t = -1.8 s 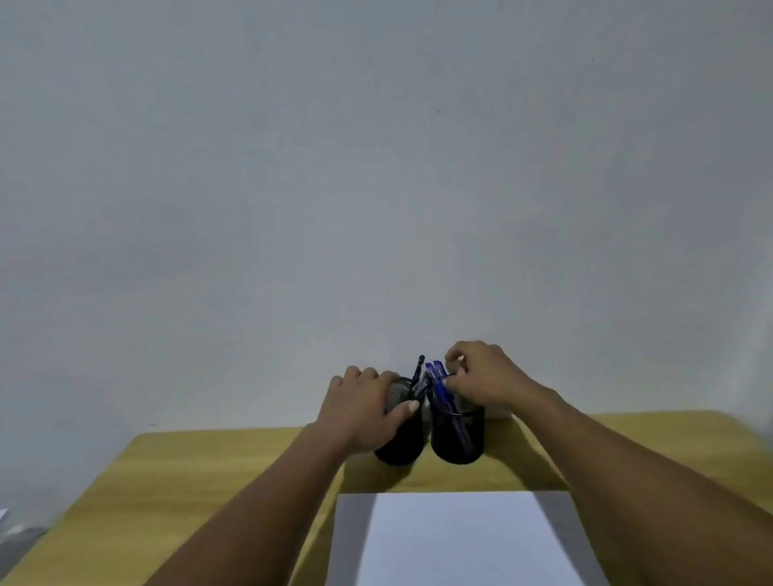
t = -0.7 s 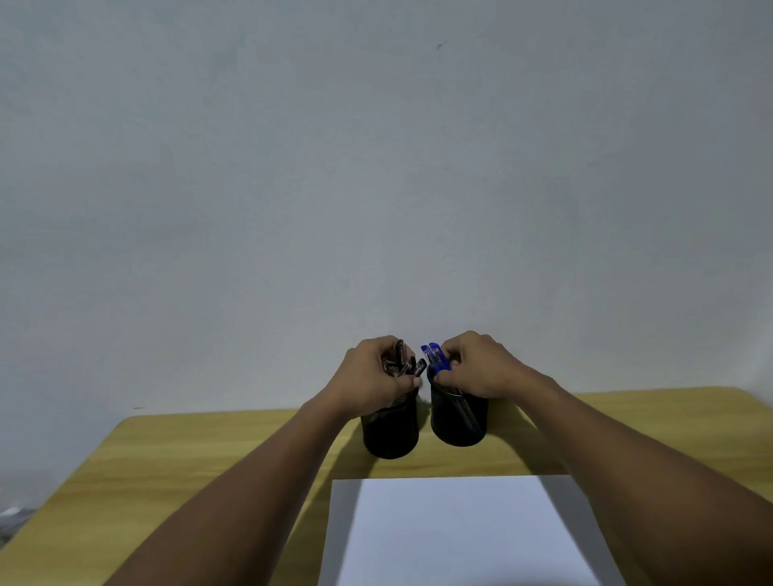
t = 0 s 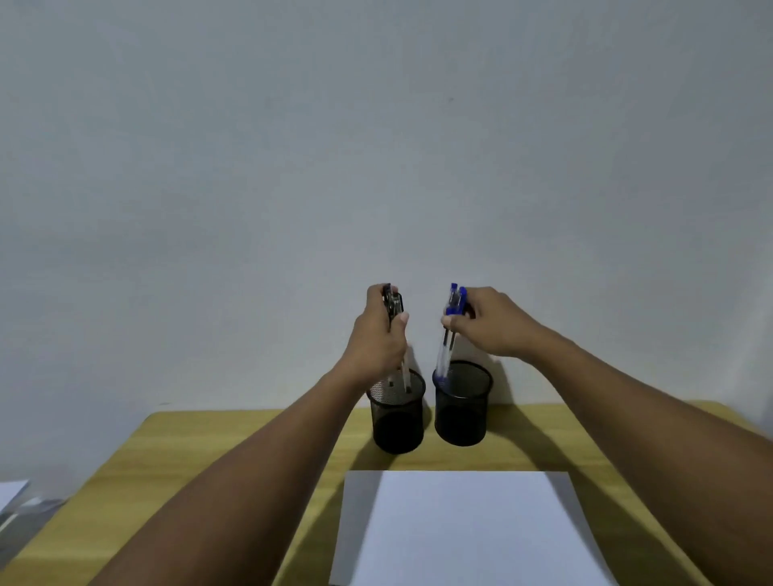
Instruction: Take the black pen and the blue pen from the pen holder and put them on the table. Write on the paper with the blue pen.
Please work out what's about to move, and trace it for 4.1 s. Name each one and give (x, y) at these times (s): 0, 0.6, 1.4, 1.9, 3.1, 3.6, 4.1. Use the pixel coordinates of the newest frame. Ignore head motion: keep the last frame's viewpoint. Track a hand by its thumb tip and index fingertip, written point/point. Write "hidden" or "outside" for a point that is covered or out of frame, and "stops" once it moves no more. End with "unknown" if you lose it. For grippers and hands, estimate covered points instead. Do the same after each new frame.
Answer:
blue pen with clear barrel: (453, 331) (302, 498) (309, 522) (375, 457) (432, 467) (420, 444) (409, 455)
blue pen with clear barrel: (447, 330) (286, 504) (284, 532) (270, 522) stops
bunch of black pens: (394, 336) (205, 503) (231, 524) hidden (212, 538) stops
left hand: (403, 310)/(396, 290) (250, 447)/(238, 454) (274, 482)/(262, 457) (321, 449)/(325, 442) (354, 510)/(348, 514) (365, 529)/(362, 519) (366, 529)/(362, 519)
right hand: (443, 317)/(450, 321) (305, 465)/(305, 475) (298, 493)/(309, 504) (343, 455)/(341, 456) (389, 463)/(393, 475) (387, 439)/(392, 459) (373, 458)/(386, 470)

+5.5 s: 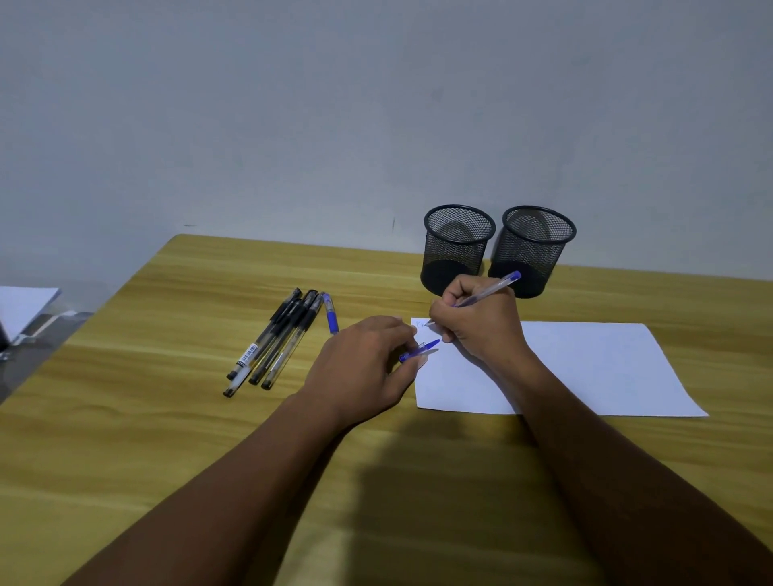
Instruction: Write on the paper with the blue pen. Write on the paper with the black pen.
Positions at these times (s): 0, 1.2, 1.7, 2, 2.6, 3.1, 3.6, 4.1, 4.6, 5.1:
blue pen with clear barrel: (475, 298) (533, 286) (551, 300) (553, 289) (682, 314) (763, 380) (763, 378) (770, 378) stops
blue pen with clear barrel: (333, 329) (333, 329) (333, 329) (333, 329) (333, 329) (333, 329) (333, 329) (333, 329) (363, 311) (471, 259)
left hand: (424, 354)/(415, 349) (481, 299)/(472, 300) (509, 256)/(510, 250) (521, 244)/(525, 233) (630, 322)/(612, 287) (653, 383)/(637, 349) (645, 383)/(628, 340) (370, 318)/(378, 296) (357, 313)/(366, 298) (417, 299)/(418, 307)
right hand: (435, 308)/(446, 314) (512, 279)/(520, 288) (572, 302)/(563, 302) (570, 295)/(561, 298) (695, 318)/(693, 317) outside outside (425, 319)/(432, 329) (380, 307)/(402, 316) (432, 257)/(438, 274)

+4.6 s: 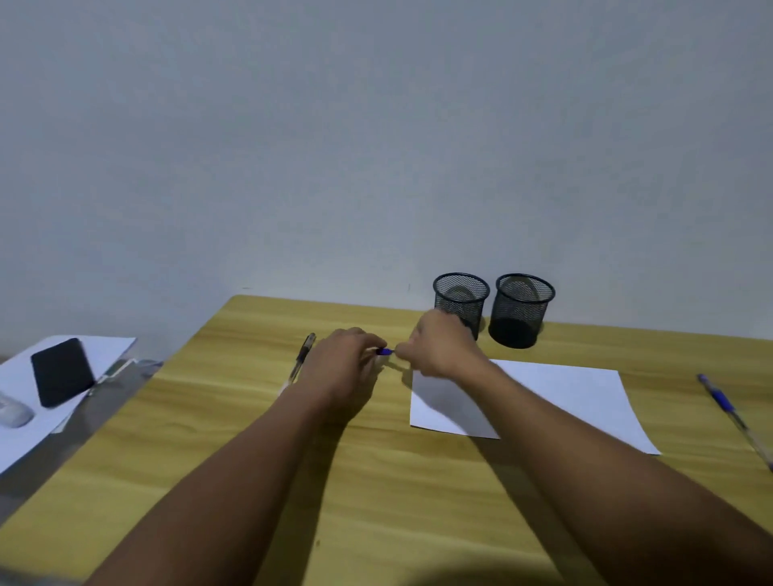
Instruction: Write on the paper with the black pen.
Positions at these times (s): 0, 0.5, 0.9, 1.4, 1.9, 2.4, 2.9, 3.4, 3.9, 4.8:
blue pen with clear barrel: (385, 352) (466, 312) (480, 304) (466, 344) (468, 347) (472, 347) (474, 345) (507, 330) (550, 332) (589, 346)
left hand: (380, 355)/(387, 345) (427, 344)/(429, 350) (421, 369)/(417, 365) (420, 383)/(416, 383) (420, 384)/(416, 385) (421, 383)/(416, 384) (421, 382)/(416, 383) (440, 357)/(441, 352) (478, 355)/(473, 350) (517, 350)/(515, 348)
right hand: (398, 350)/(415, 358) (438, 311)/(443, 324) (458, 305)/(449, 315) (440, 353)/(446, 360) (439, 356)/(447, 362) (442, 355)/(448, 361) (443, 354)/(449, 360) (476, 328)/(469, 338) (508, 322)/(503, 335) (600, 312)/(599, 319)

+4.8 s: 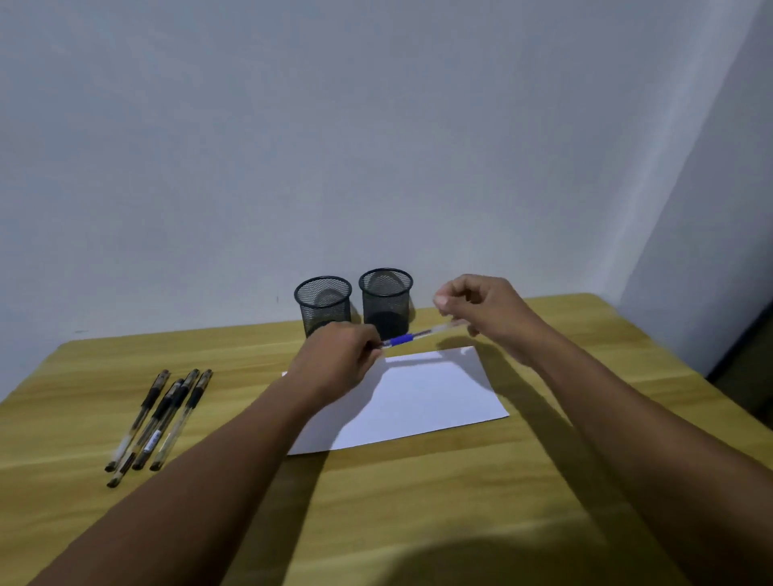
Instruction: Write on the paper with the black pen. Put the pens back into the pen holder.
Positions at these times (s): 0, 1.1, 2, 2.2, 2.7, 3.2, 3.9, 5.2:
blue pen with clear barrel: (422, 333) (584, 363) hidden hidden hidden (563, 365) stops
black pen with white label: (165, 419) (165, 419) (181, 400) (197, 409) (215, 350) (315, 326) (341, 336) (346, 356)
left hand: (378, 346)/(377, 344) (468, 368)/(459, 359) (175, 418)/(165, 421) (181, 414)/(176, 423) (183, 379)/(167, 361) (290, 367)/(291, 379) (298, 404)/(298, 395) (299, 405)/(299, 390)
right hand: (439, 297)/(441, 303) (580, 347)/(584, 362) (216, 399)/(190, 395) (211, 401)/(200, 397) (241, 355)/(242, 350) (292, 333)/(310, 341) (324, 354)/(324, 360) (325, 379)/(325, 379)

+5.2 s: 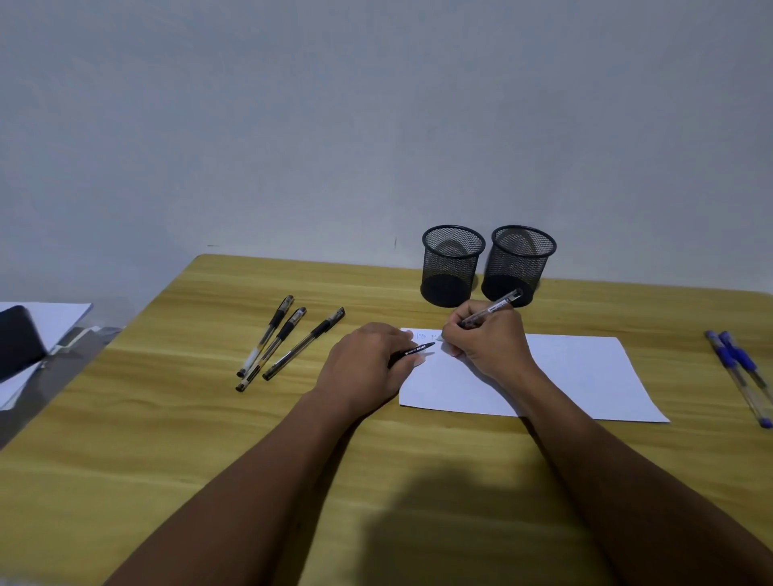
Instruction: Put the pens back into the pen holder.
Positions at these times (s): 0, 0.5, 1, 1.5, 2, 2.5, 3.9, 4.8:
black pen with white label: (482, 314) (490, 308) (543, 281) (627, 290) (658, 312) (746, 364) (712, 374) (712, 374)
black pen with dark barrel: (304, 343) (304, 343) (304, 343) (304, 343) (304, 343) (304, 343) (302, 336) (441, 268)
left hand: (420, 354)/(416, 339) (420, 353)/(415, 341) (468, 319)/(458, 306) (561, 311)/(546, 326) (594, 312)/(581, 317) (629, 362)/(613, 351) (297, 338)/(290, 332) (401, 313)/(392, 294)
right hand: (444, 334)/(447, 333) (451, 323)/(454, 326) (501, 278)/(500, 291) (590, 275)/(576, 297) (663, 303)/(658, 313) (743, 357)/(758, 373) (348, 338)/(336, 315) (412, 285)/(419, 291)

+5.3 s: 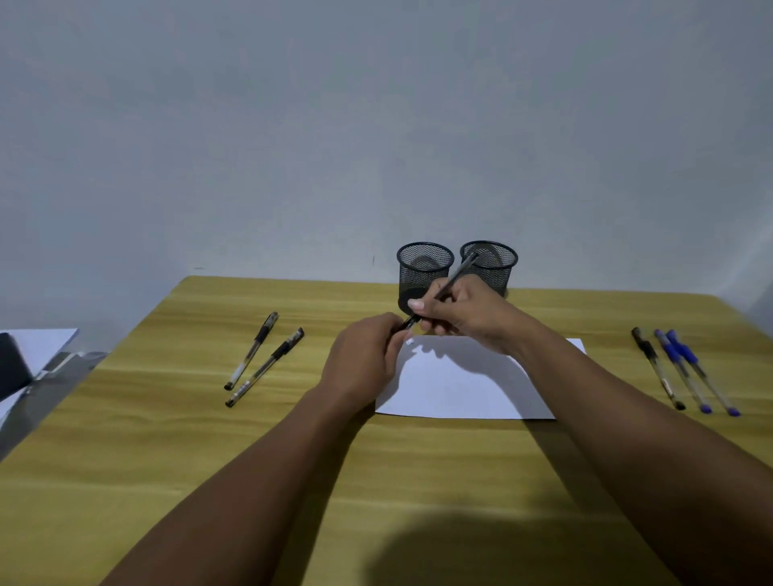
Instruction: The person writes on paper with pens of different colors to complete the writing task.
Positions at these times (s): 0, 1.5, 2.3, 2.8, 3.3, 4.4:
black pen with dark barrel: (437, 294) (460, 316) (459, 321) (463, 321) (442, 307) (389, 303)
left hand: (404, 329)/(401, 338) (403, 356)/(393, 355) (402, 358)/(391, 357) (402, 358)/(390, 358) (396, 338)/(393, 338) (361, 306)/(358, 314)
right hand: (409, 306)/(422, 313) (430, 329)/(434, 335) (428, 337)/(430, 338) (431, 334)/(432, 336) (411, 307)/(414, 316) (397, 289)/(393, 316)

